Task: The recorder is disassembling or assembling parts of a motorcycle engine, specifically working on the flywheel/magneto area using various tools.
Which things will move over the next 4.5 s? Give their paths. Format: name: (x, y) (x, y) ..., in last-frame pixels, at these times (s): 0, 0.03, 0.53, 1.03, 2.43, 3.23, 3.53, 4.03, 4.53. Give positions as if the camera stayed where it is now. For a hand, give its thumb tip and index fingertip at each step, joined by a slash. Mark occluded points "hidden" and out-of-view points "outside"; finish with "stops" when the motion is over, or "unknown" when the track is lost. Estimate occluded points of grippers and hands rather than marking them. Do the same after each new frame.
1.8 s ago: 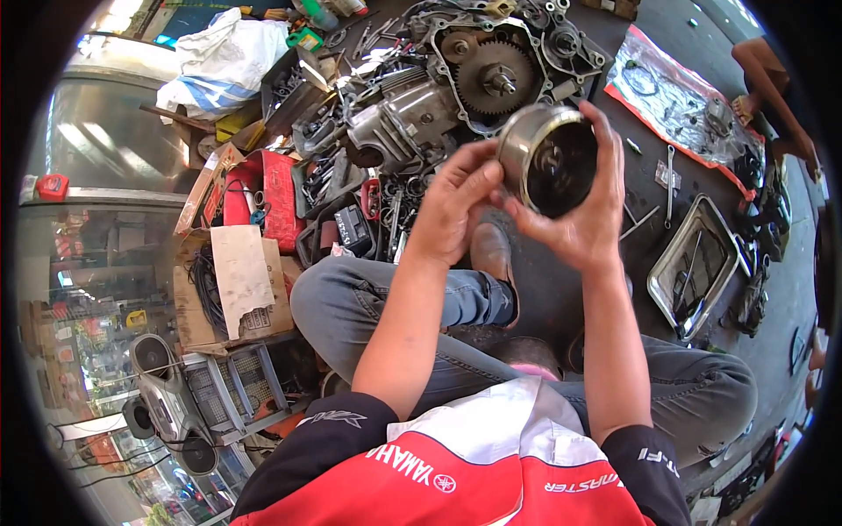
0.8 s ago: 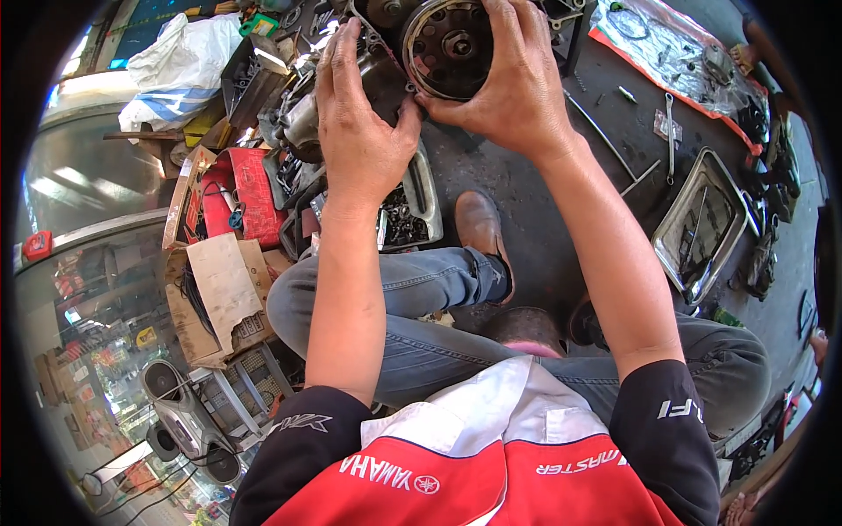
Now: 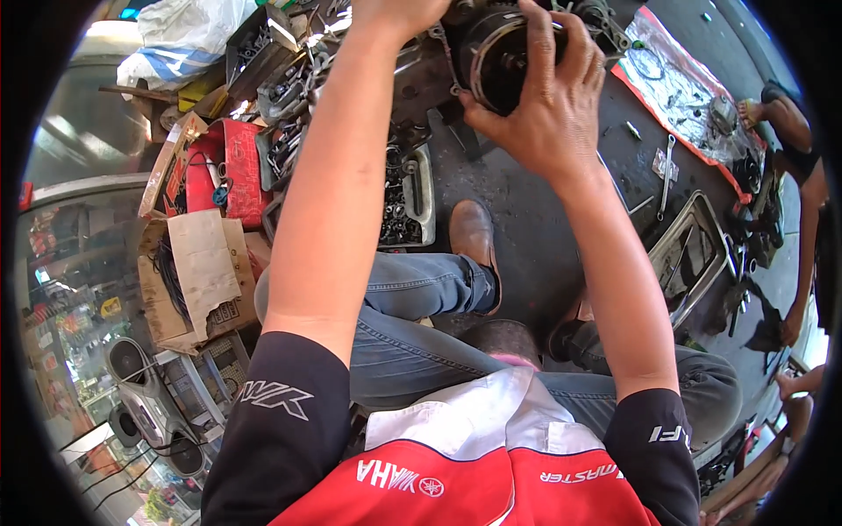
left hand: outside outside outside outside (455, 60)/outside (376, 76)/(310, 4) (389, 68)/outside (469, 57)/outside (487, 77)/outside
right hand: (481, 111)/outside (482, 106)/outside (480, 94)/(521, 1) (463, 73)/outside (633, 162)/(635, 164) (698, 148)/(697, 149) (689, 157)/(685, 153) (617, 180)/(613, 177) (563, 114)/(599, 83)

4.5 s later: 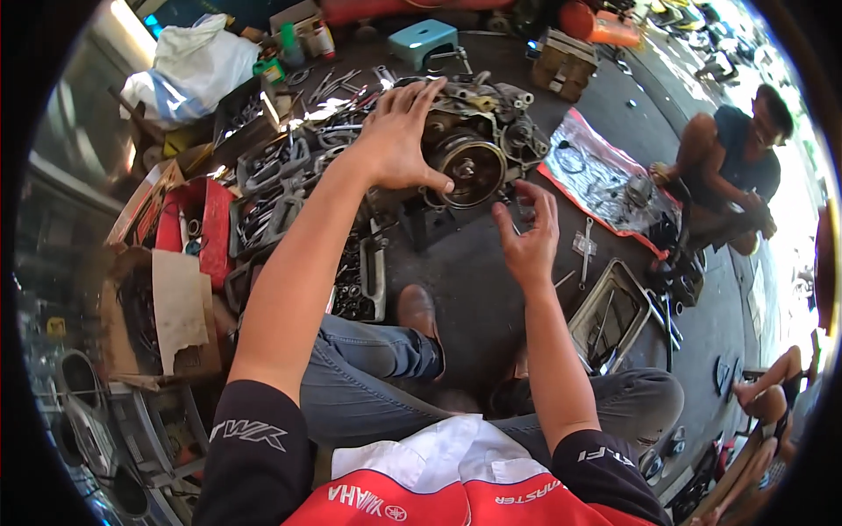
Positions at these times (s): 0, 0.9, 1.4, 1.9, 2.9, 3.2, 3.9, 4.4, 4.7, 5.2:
small metal nut: hidden hidden hidden hidden hidden hidden hidden (566, 199) (478, 179) (479, 176)
left hand: (442, 180)/(436, 80) (421, 179)/(422, 89) (362, 196)/(331, 104) (426, 201)/(415, 95) (425, 171)/(424, 91) (428, 179)/(420, 88) (302, 214)/(257, 122) (432, 182)/(427, 93) (443, 175)/(426, 91) (450, 174)/(429, 88)
right hand: (494, 206)/(520, 182) (539, 215)/(554, 206) (593, 211)/(595, 216) (596, 199)/(591, 196) (482, 189)/(490, 180) (576, 241)/(577, 244) (611, 205)/(610, 205) (567, 205)/(569, 191) (480, 189)/(486, 172) (481, 186)/(482, 170)

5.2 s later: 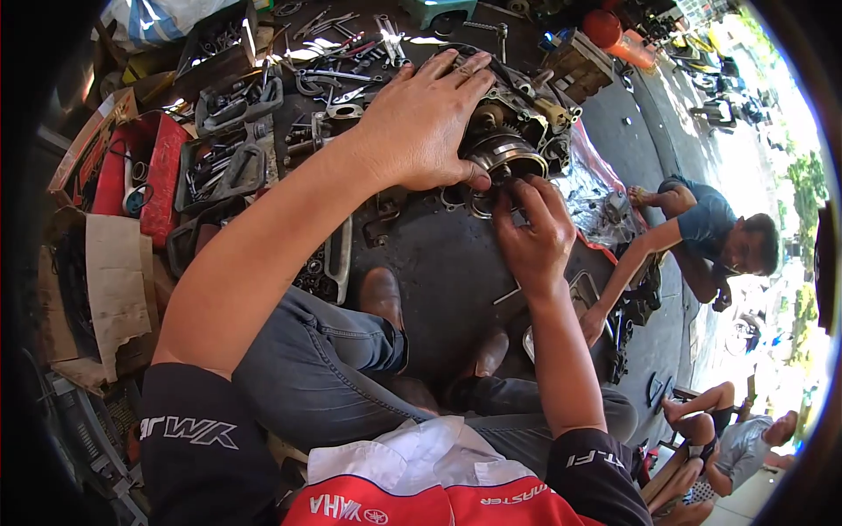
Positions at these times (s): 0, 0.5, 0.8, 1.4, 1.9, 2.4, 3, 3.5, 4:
small metal nut: (508, 184) (505, 180) (499, 179) hidden hidden hidden (471, 172) hidden hidden
left hand: (478, 175)/(484, 68) (463, 170)/(483, 70) (455, 172)/(476, 68) unknown
right hand: (506, 195)/(515, 180) (499, 185)/(515, 192) (493, 192)/(508, 192) (497, 177)/(510, 187) (496, 175)/(501, 199) (489, 174)/(502, 195) (469, 196)/(487, 195) (467, 182)/(486, 180) (474, 177)/(484, 180)

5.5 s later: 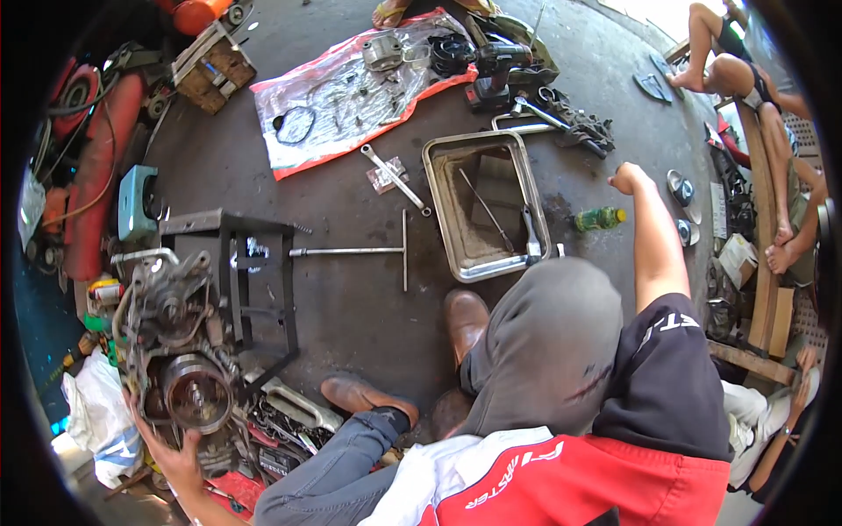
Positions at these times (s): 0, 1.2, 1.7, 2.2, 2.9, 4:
left hand: (194, 433)/(130, 401) (186, 464)/(131, 431) (180, 471)/(123, 436) (170, 449)/(120, 419) (170, 452)/(121, 420) (176, 458)/(132, 430)
right hand: (608, 181)/(617, 175) (560, 114)/(558, 115) (571, 120)/(576, 120) (560, 80)/(557, 75) (592, 95)/(592, 98) (559, 123)/(564, 119)

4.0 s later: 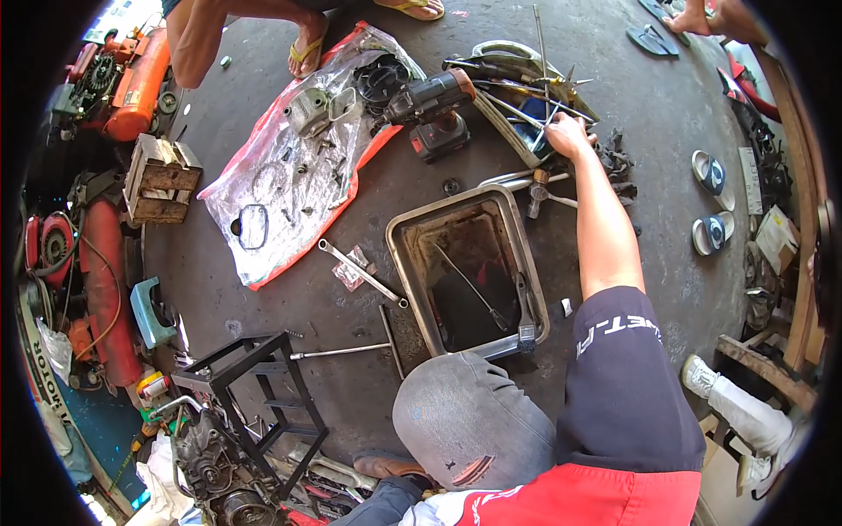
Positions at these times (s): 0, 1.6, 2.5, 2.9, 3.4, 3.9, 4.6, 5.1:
green tool bin with wrenches: (521, 100) (526, 99) (557, 102) (535, 88) (531, 96) (498, 188) (498, 188) hidden
left hand: outside/(212, 525) outside/(207, 522) (245, 525)/(206, 514) outside/(212, 516) outside/(207, 515) (254, 522)/(208, 515) (253, 509)/(210, 512) (253, 502)/(206, 509)
right hand: (547, 131)/(554, 119) (524, 138)/(540, 122) (515, 139)/(553, 130) (528, 136)/(557, 132) (537, 111)/(565, 107) (481, 359)/(481, 336) (453, 370)/(446, 346) (498, 259)/(500, 230)

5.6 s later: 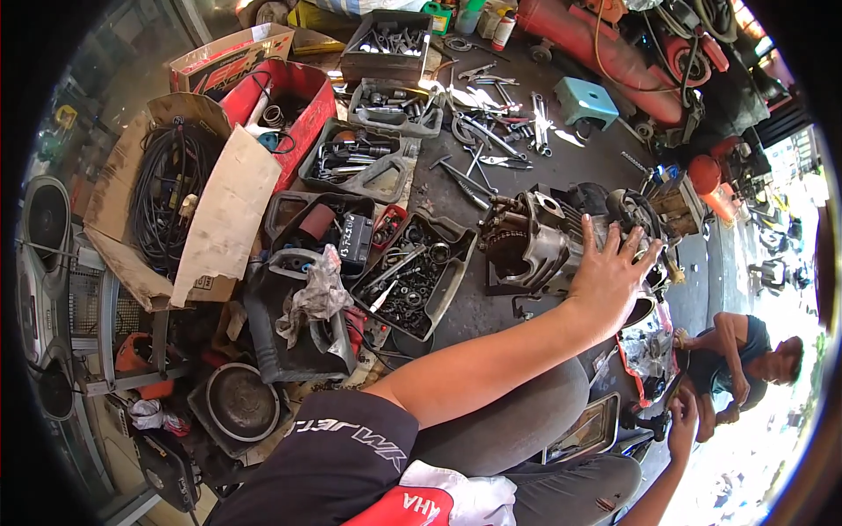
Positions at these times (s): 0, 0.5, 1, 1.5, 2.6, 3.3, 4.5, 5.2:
right hand: (676, 402)/(680, 392) (651, 393)/(664, 371) (665, 471)/(671, 465) (676, 451)/(688, 441) (627, 355)/(679, 320) (602, 357)/(660, 296) (580, 498)/(581, 498) (575, 429)/(569, 431)

